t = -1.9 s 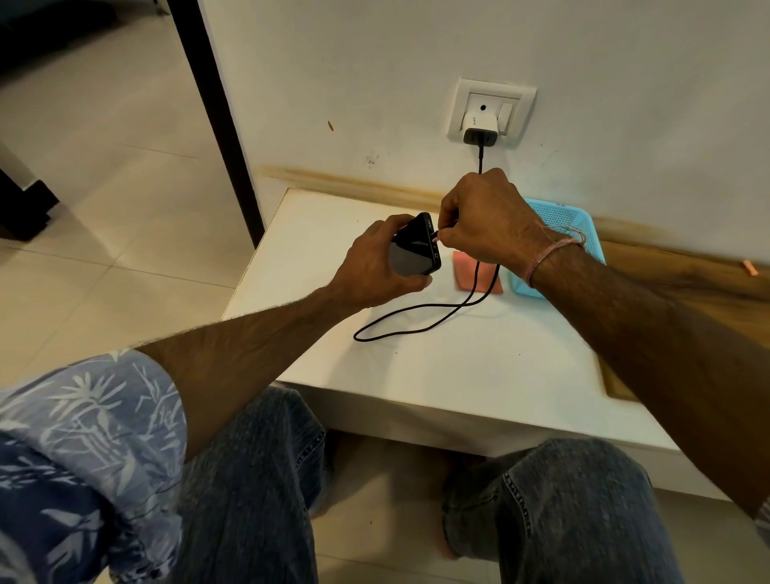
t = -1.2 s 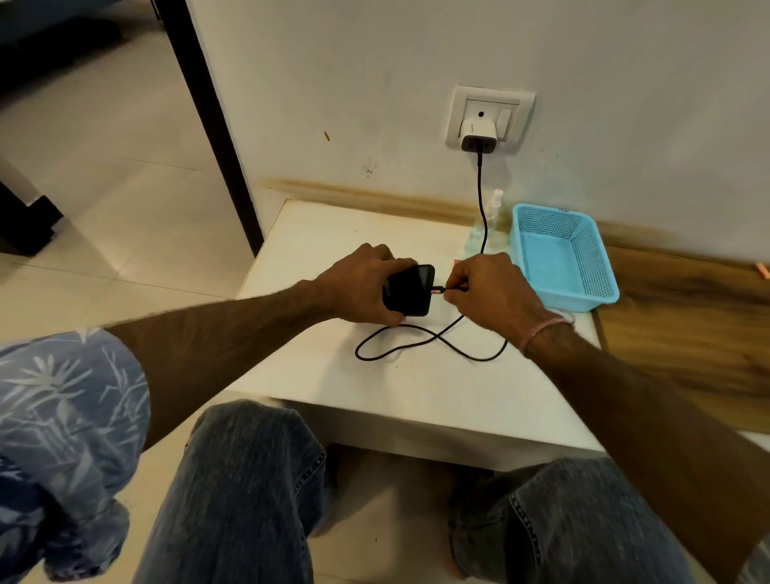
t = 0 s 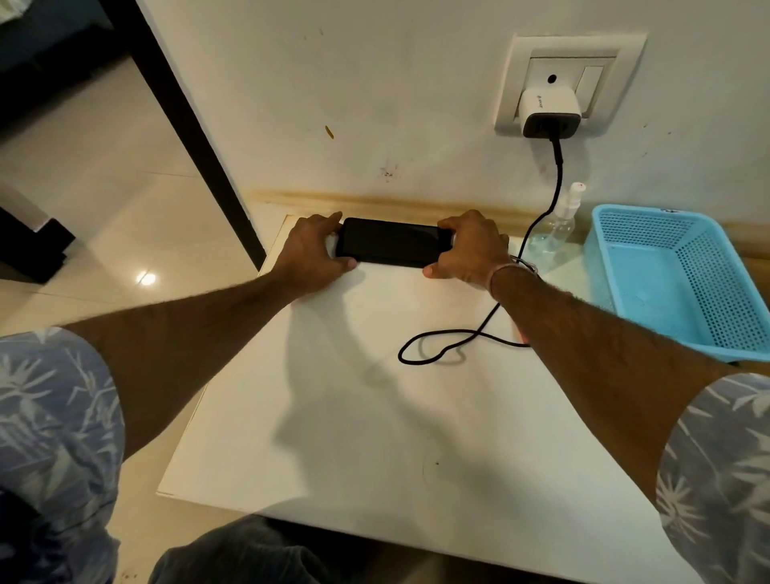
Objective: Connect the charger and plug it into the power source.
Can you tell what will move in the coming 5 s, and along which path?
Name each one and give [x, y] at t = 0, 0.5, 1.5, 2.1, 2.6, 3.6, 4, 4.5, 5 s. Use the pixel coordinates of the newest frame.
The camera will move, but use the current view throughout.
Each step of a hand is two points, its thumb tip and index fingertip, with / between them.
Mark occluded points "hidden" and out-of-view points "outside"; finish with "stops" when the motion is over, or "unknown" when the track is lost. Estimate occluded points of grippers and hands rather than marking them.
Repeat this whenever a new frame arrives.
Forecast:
black charging cable: [476, 334] [475, 331] [433, 350] [436, 346] [454, 341] [424, 324] [428, 286] [424, 275] [409, 274]
left hand: [354, 261]/[336, 214] [353, 259]/[332, 216] [368, 361]/[386, 353] [444, 369]/[460, 319] [441, 346]/[449, 328] [397, 318]/[403, 314] [387, 283]/[397, 269] [362, 273]/[373, 262] [355, 268]/[358, 259]
right hand: [423, 269]/[442, 224] [425, 270]/[449, 219] [492, 363]/[482, 321] [421, 291]/[432, 241] [414, 277]/[427, 215] [450, 353]/[458, 323] [474, 299]/[465, 288] [466, 288]/[455, 263] [436, 290]/[430, 210]

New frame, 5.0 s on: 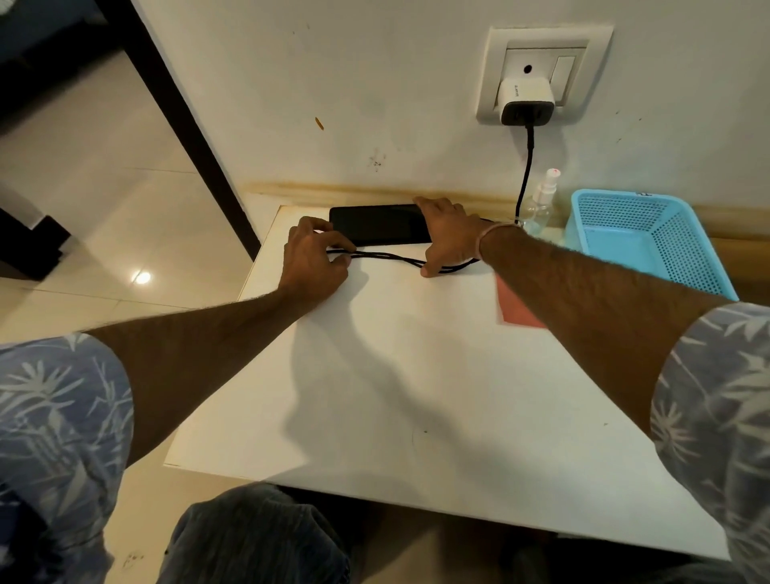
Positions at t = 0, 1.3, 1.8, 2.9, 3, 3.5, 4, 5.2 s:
black charging cable: [397, 258] [458, 279] [458, 279] [458, 279] [458, 279] [458, 279] [434, 279] [424, 278]
left hand: [346, 255]/[349, 247] [359, 254]/[335, 221] [397, 245]/[382, 202] [457, 320]/[441, 263] [457, 320]/[441, 263] [460, 321]/[441, 265] [378, 262]/[359, 222] [375, 249]/[374, 205]
right hand: [425, 274]/[418, 198] [410, 262]/[422, 215] [607, 105]/[604, 82] [560, 127]/[536, 98] [554, 134]/[535, 91] [564, 131]/[570, 93] [448, 231]/[451, 230] [442, 232]/[436, 226]

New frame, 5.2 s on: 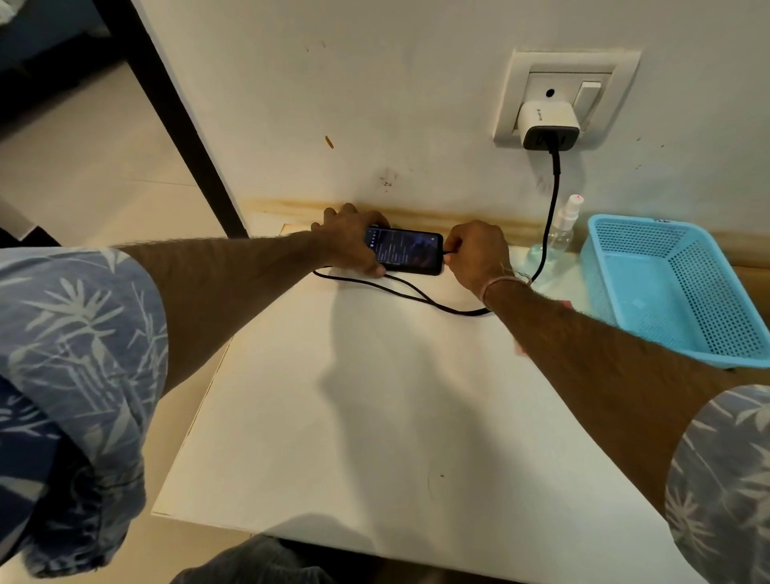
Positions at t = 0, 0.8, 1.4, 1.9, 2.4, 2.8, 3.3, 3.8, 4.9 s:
right hand: [453, 256]/[447, 249] [448, 254]/[447, 247] [446, 256]/[446, 250] [446, 257]/[447, 251] [444, 258]/[446, 253] [446, 257]/[448, 253] [446, 257]/[448, 253] [445, 258]/[447, 252] [440, 286]/[438, 263]

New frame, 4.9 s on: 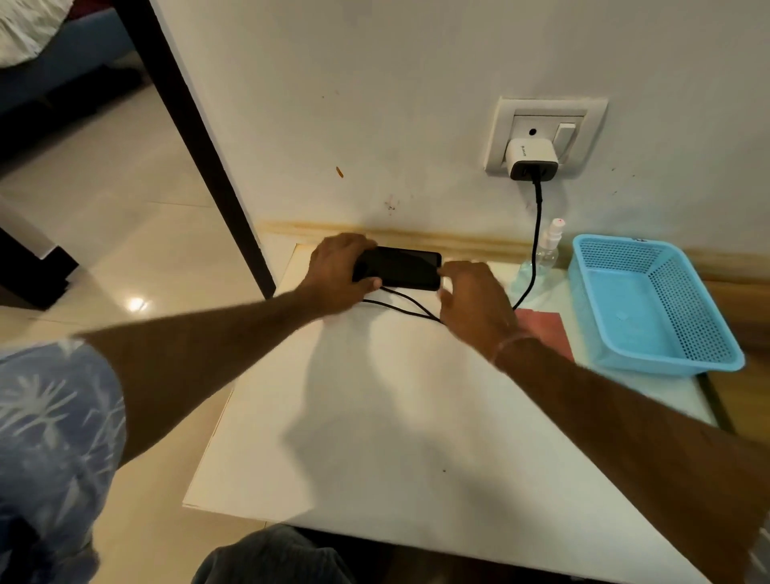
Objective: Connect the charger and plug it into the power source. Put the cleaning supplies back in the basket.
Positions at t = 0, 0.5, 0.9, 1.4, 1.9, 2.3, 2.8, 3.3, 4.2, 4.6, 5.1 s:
small clear spray bottle: [545, 258] [545, 258] [545, 258] [545, 258] [545, 258] [553, 252] [559, 246] [642, 188] [620, 244] [614, 248] [614, 248]
red cleaning cloth: [544, 332] [544, 332] [544, 332] [544, 332] [544, 332] [544, 332] [544, 332] [544, 332] [544, 332] [544, 332] [561, 353]
left hand: [377, 286]/[376, 247] [365, 338]/[361, 297] [367, 340]/[360, 298] [404, 368]/[392, 322] [559, 360]/[553, 371] [552, 252]/[559, 273] [555, 242]/[575, 256] [642, 185]/[643, 203] [614, 230]/[566, 254] [615, 230]/[585, 253] [571, 369]/[550, 326]
right hand: [440, 300]/[438, 279] [434, 354]/[451, 312] [433, 349]/[448, 310] [451, 385]/[455, 350] [539, 359]/[536, 346] [549, 256]/[549, 257] [565, 246]/[551, 253] [643, 202]/[643, 193] [629, 258]/[619, 249] [613, 263]/[608, 254] [634, 300]/[641, 267]

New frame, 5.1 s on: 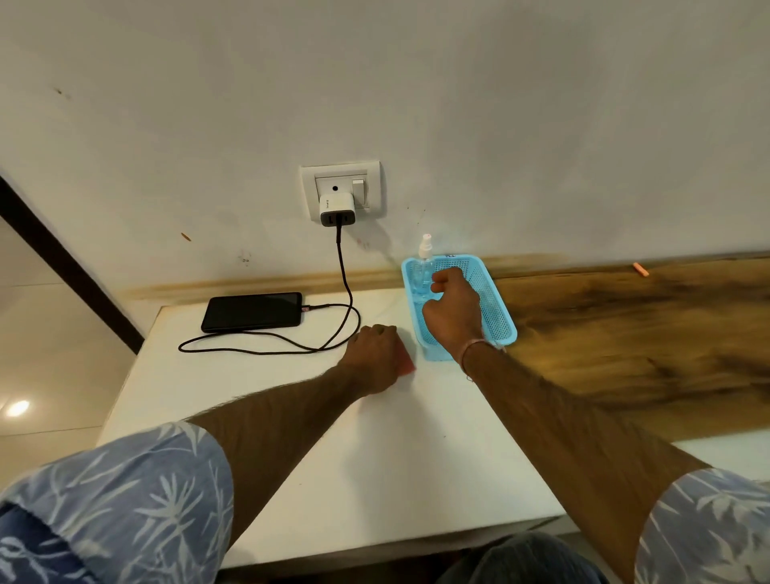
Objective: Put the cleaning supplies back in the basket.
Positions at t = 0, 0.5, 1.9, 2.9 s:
red cleaning cloth: [402, 358] [376, 360] hidden [451, 301]
left hand: [408, 369]/[392, 337] [360, 340]/[372, 335] [422, 325]/[412, 293] [421, 314]/[426, 300]
right hand: [433, 304]/[434, 279] [400, 327]/[412, 311] [444, 311]/[434, 298] [498, 296]/[489, 285]

